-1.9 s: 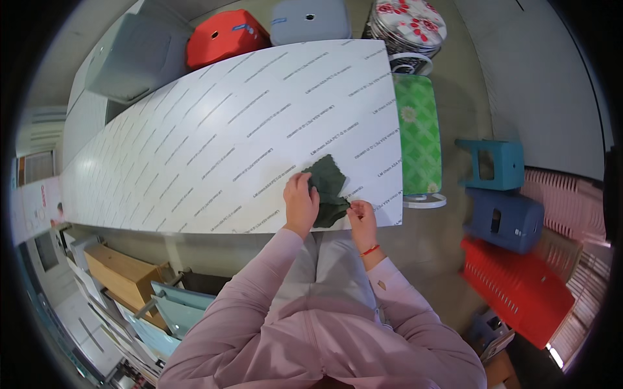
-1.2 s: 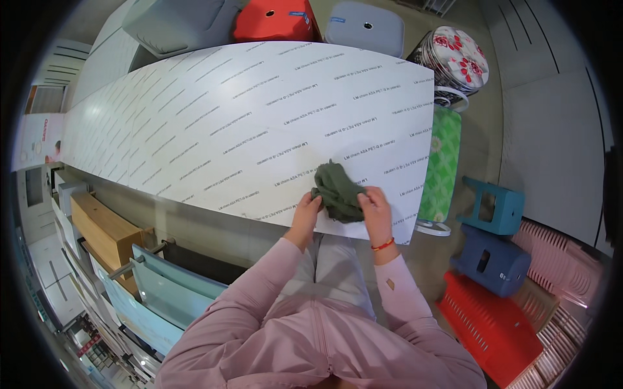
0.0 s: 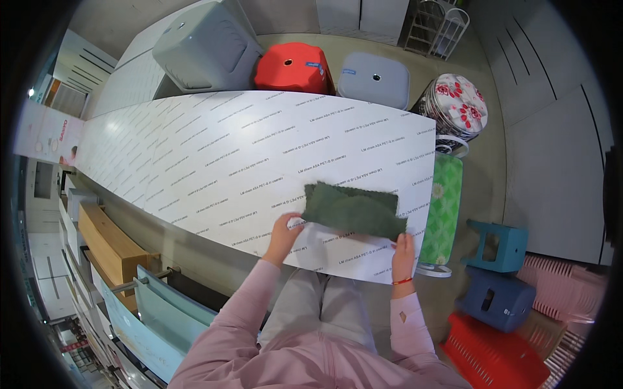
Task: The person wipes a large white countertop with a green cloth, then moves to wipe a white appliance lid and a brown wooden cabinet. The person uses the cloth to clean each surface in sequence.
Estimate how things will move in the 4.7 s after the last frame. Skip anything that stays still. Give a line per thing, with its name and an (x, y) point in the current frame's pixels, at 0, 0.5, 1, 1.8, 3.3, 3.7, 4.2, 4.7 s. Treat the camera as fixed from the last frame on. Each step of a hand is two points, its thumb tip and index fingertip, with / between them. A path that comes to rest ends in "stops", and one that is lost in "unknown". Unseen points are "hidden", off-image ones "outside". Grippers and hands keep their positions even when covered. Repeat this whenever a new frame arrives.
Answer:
dark green cloth: (352, 210) (332, 208) (389, 176) (361, 201) (240, 129) (258, 220) (249, 184) (294, 156)
left hand: (300, 227)/(300, 216) (289, 226)/(275, 217) (301, 228)/(286, 217) (261, 207)/(245, 197) (214, 199)/(202, 192) stops
right hand: (401, 234)/(397, 237) (318, 231)/(318, 215) (373, 178)/(381, 163) (351, 211)/(358, 195) (228, 146)/(232, 130) (246, 235)/(246, 223) (238, 199)/(239, 183) (279, 156)/(295, 145)

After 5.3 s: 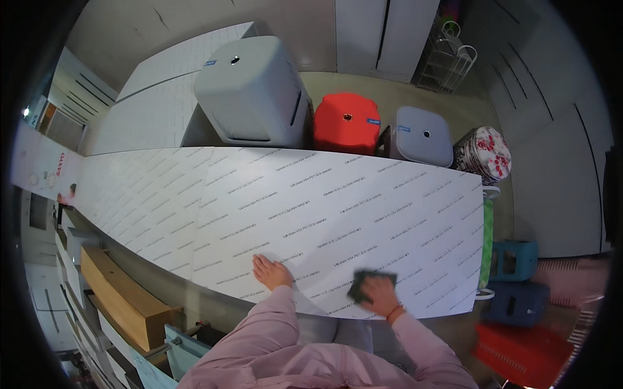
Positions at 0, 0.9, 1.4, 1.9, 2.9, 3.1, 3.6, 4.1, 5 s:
dark green cloth: (372, 289) (429, 265) (441, 267) (359, 293) (436, 252) (437, 236) (367, 302) (401, 228) (382, 258)
left hand: (275, 262)/(259, 255) (271, 261)/(257, 253) (325, 257)/(311, 244) (323, 249)/(307, 242) stops
right hand: (364, 302)/(363, 286) (414, 260)/(429, 251) (430, 275)/(437, 263) (356, 304)/(349, 293) (414, 265)/(423, 249) (420, 232)/(432, 222) (361, 317)/(357, 300) (384, 238)/(398, 222) (367, 274)/(371, 255)

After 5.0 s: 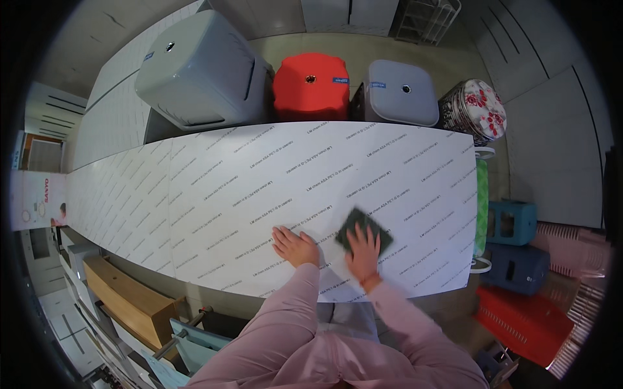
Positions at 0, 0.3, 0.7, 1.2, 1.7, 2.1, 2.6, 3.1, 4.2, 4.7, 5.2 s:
dark green cloth: (363, 233) (363, 235) (360, 224) (366, 175) (361, 254) (365, 203) (379, 218) (388, 271) (417, 199) (412, 247) (433, 229)
right hand: (348, 251)/(350, 231) (345, 246)/(350, 228) (347, 237)/(350, 218) (350, 191)/(355, 172) (346, 269)/(349, 244) (353, 221)/(358, 200) (368, 234)/(367, 213) (374, 284)/(382, 262) (397, 207)/(407, 194) (404, 262)/(403, 249) (423, 231)/(430, 215)

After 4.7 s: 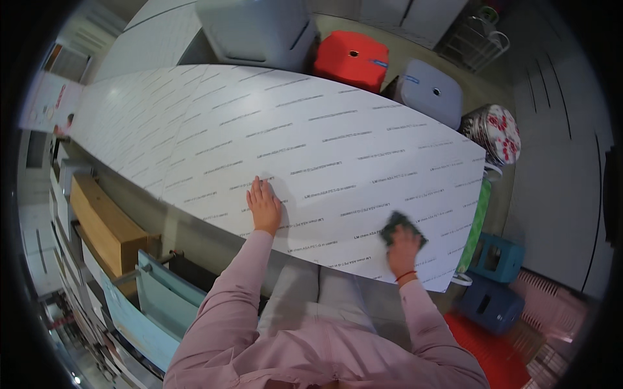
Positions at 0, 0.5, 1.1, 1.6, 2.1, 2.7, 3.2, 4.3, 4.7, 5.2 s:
dark green cloth: (403, 233) (428, 222) (431, 223) (320, 221) (263, 137) (281, 140) (306, 210) (307, 197) (341, 156) (301, 229)
left hand: (275, 198)/(267, 182) (276, 200)/(266, 185) (281, 200)/(270, 185) (250, 205)/(251, 203) (215, 177)/(221, 180) (242, 178)/(243, 171) (259, 177)/(254, 157) (263, 172)/(255, 153) stops
right hand: (391, 247)/(394, 234) (418, 222)/(428, 209) (422, 221)/(432, 209) (304, 225)/(313, 209) (252, 152)/(256, 134) (262, 152)/(271, 135) (286, 220)/(297, 201) (287, 209)/(300, 189) (321, 155)/(337, 143) (283, 229)/(294, 213)

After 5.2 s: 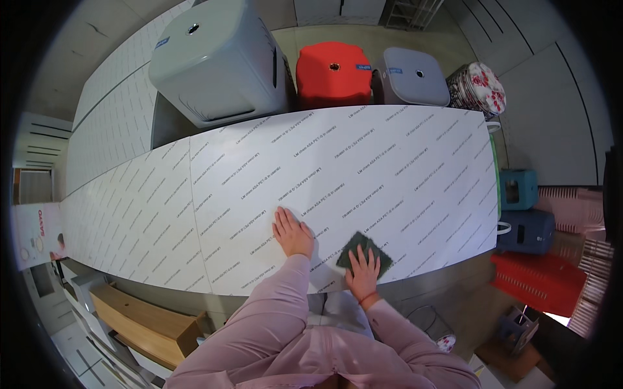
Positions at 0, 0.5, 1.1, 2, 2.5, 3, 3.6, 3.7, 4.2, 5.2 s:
dark green cloth: (364, 258) (374, 213) (390, 153) (349, 198) (344, 175) (363, 257) (353, 190) (354, 238) (354, 171) (364, 270)
right hand: (347, 266)/(350, 247) (361, 227)/(366, 207) (371, 157)/(378, 142) (345, 216)/(337, 198) (331, 189)/(330, 170) (354, 271)/(350, 254) (343, 205)/(345, 183) (344, 253)/(344, 232) (335, 182)/(340, 164) (349, 284)/(349, 266)

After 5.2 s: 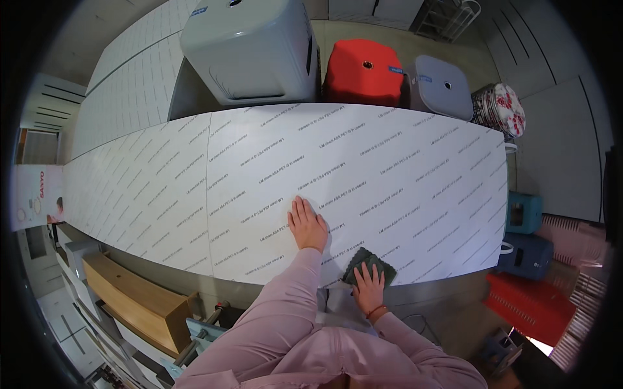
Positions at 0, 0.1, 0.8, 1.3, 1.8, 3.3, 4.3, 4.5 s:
dark green cloth: (369, 270) (372, 248) (381, 264) (391, 136) (377, 241) (370, 259) (349, 175) (345, 147)
right hand: (353, 283)/(355, 264) (356, 258)/(360, 239) (362, 275)/(366, 256) (372, 138)/(378, 123) (362, 255)/(366, 234) (351, 269)/(354, 249) (335, 198)/(336, 178) (329, 162)/(330, 141)

